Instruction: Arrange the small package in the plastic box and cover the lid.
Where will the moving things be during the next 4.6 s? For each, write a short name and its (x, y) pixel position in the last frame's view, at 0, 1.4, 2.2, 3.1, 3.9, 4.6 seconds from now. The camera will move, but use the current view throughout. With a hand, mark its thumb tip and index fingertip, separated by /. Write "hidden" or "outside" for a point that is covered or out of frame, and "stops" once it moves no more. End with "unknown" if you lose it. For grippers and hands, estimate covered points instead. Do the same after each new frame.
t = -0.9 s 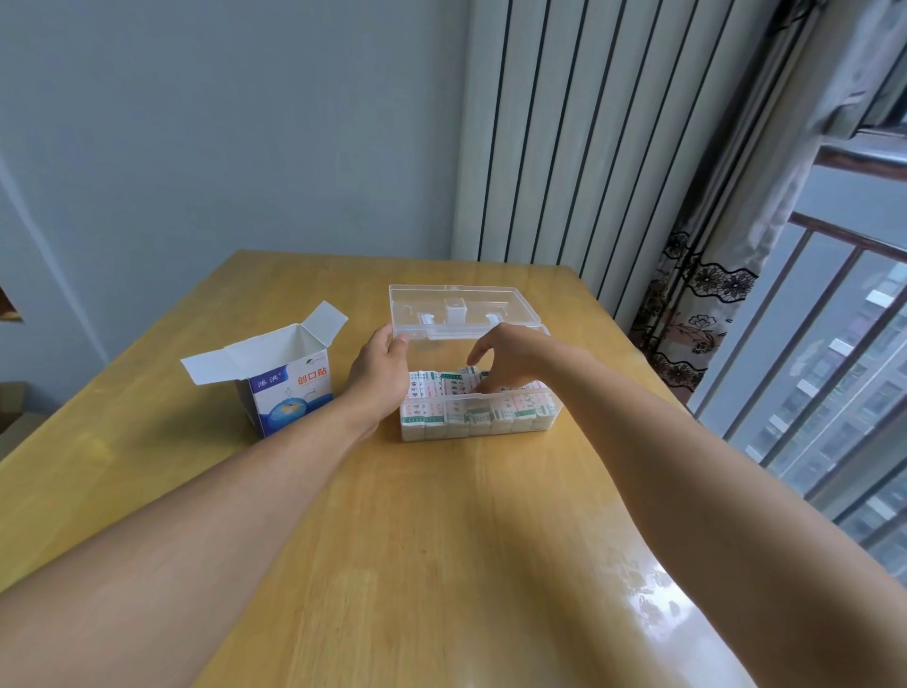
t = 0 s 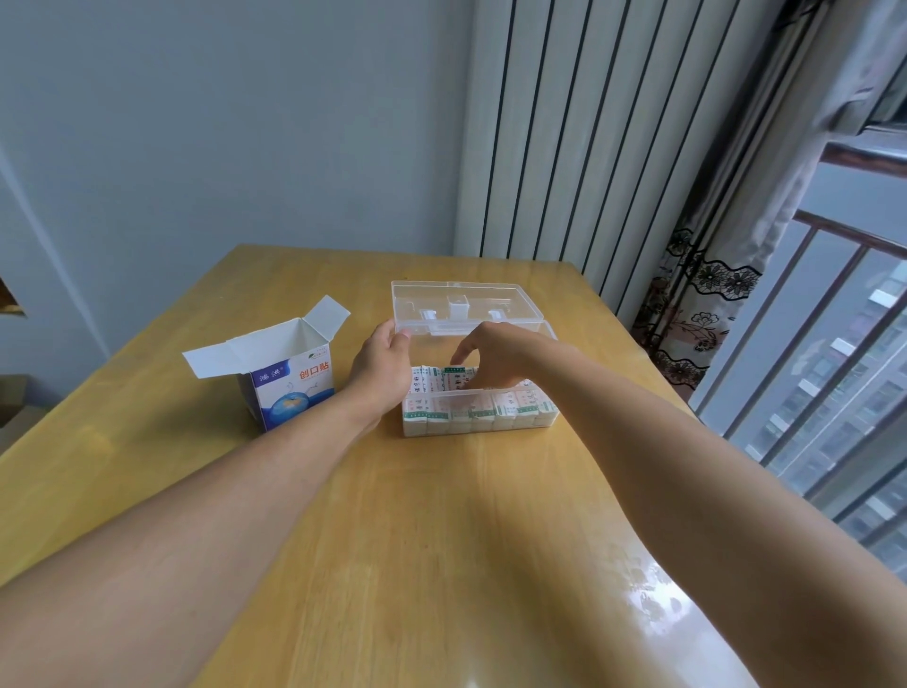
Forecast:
left hand: (398, 328)/(404, 319) (399, 329)/(407, 320) (398, 328)/(408, 321) (399, 332)/(410, 323) (419, 297)/(423, 320) (431, 333)/(427, 326)
right hand: (457, 390)/(451, 363) (479, 369)/(468, 354) (503, 368)/(492, 358) (539, 303)/(552, 301) (569, 330)/(554, 323) (476, 397)/(490, 335)

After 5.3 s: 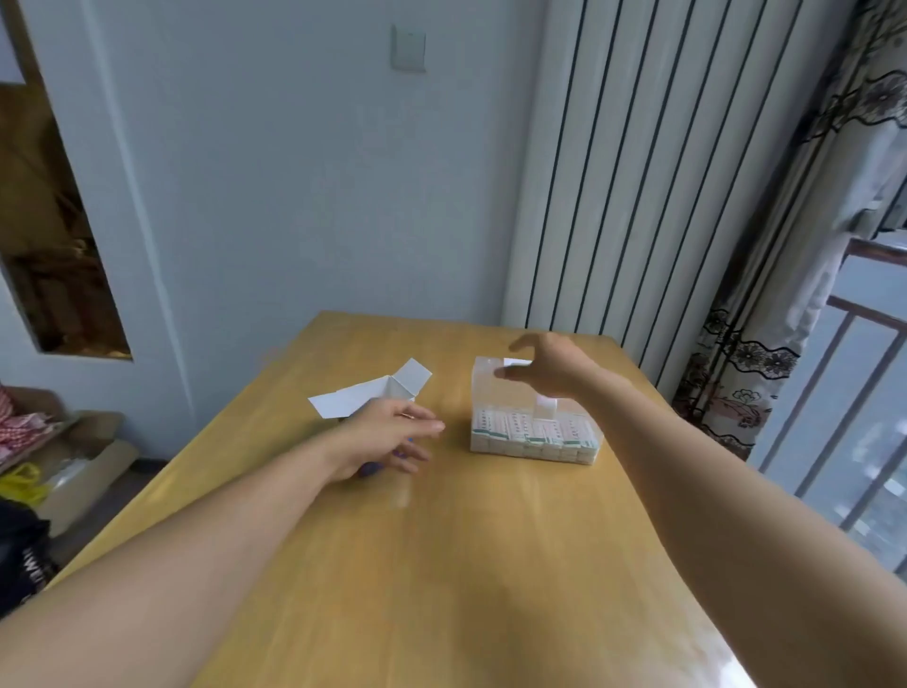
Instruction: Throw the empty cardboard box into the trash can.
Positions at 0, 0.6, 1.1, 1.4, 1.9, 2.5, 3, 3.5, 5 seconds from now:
blue and white cardboard box: (371, 407) (379, 430) (402, 432) (398, 438) (401, 439) (400, 439) (445, 353) (581, 349) outside
left hand: (441, 426)/(434, 424) (348, 385)/(365, 407) (384, 392)/(398, 381) (376, 407)/(401, 387) (380, 387)/(399, 380) (383, 401)/(386, 379) (412, 326)/(433, 343) (551, 324)/(571, 345) outside
right hand: (496, 377)/(513, 353) (397, 373)/(401, 374) (425, 393)/(430, 352) (402, 416)/(402, 388) (411, 407)/(415, 394) (409, 433)/(418, 406) (449, 360)/(472, 336) (584, 350)/(614, 329) outside

